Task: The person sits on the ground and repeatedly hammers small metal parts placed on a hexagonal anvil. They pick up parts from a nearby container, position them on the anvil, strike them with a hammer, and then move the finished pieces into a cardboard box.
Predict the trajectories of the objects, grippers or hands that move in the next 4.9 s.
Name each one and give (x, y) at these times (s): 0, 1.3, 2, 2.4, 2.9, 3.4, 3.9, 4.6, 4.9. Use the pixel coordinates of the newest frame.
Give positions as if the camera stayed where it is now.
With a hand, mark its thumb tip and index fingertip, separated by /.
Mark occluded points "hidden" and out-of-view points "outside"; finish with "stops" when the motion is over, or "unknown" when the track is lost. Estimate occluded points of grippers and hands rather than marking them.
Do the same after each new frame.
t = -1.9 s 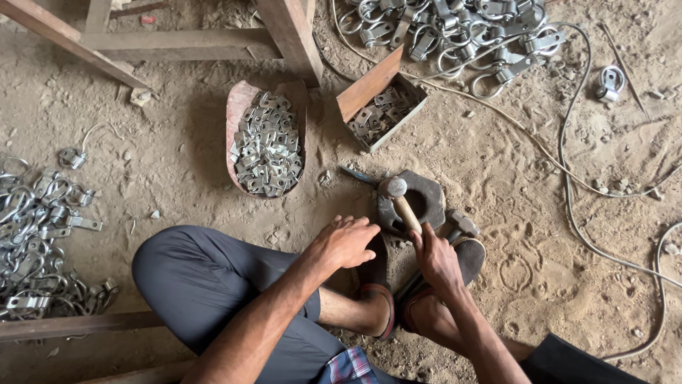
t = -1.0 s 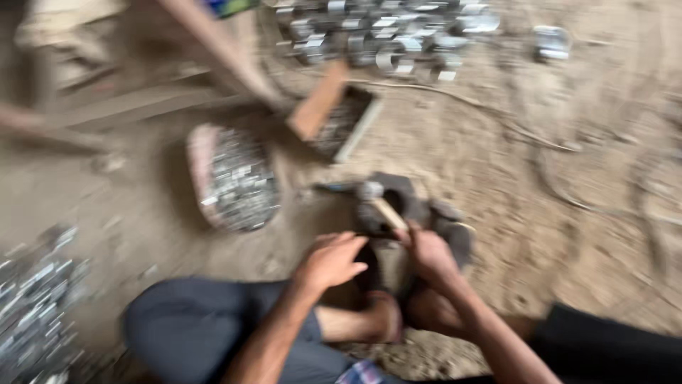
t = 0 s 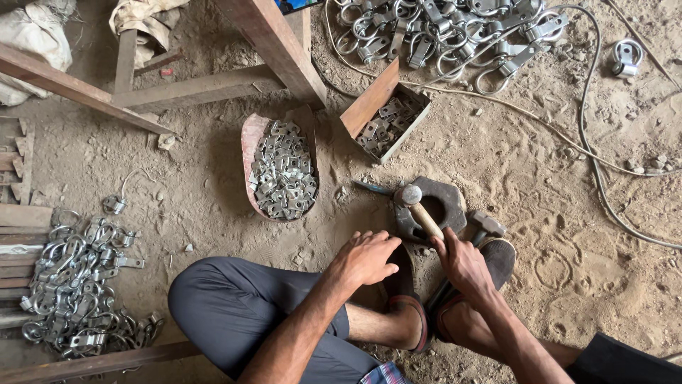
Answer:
wooden-handled hammer: (421, 214) (424, 212) (407, 215) (411, 217) (411, 219) (413, 216) (414, 217) (434, 211) (420, 214)
left hand: (394, 269)/(395, 241) (397, 269)/(394, 248) (393, 267)/(387, 248) (394, 273)/(387, 256) stops
right hand: (434, 240)/(444, 236) (436, 234)/(446, 242) (419, 239)/(435, 243) (424, 240)/(437, 245) (423, 242)/(437, 244) (425, 240)/(438, 241) (426, 240)/(439, 242) (439, 235)/(447, 239) (432, 239)/(447, 247)

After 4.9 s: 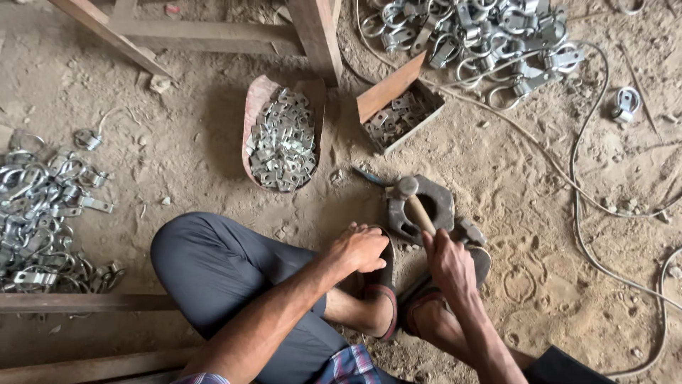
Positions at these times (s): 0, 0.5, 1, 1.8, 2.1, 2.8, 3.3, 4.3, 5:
wooden-handled hammer: (417, 209) (417, 210) (418, 210) (418, 209) (419, 207) (442, 200) (417, 204) (422, 208) (422, 207)
right hand: (425, 235)/(437, 245) (426, 235)/(437, 246) (427, 236)/(439, 248) (426, 235)/(438, 246) (426, 233)/(439, 244) (444, 221)/(448, 223) (423, 229)/(437, 240) (430, 233)/(439, 245) (430, 234)/(440, 243)

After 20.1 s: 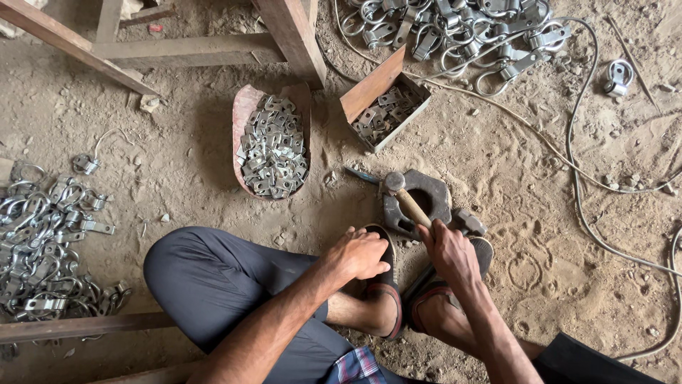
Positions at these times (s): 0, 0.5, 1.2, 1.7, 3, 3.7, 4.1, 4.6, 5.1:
wooden-handled hammer: (407, 202) (407, 204) (413, 211) (407, 202) (409, 207) (410, 205) (437, 194) (403, 215) (405, 211)
right hand: (420, 228)/(434, 235) (420, 227)/(433, 236) (423, 230)/(435, 232) (420, 229)/(434, 235) (423, 231)/(437, 241) (419, 228)/(434, 241) (439, 219)/(443, 212) (413, 236)/(429, 244) (419, 235)/(433, 243)

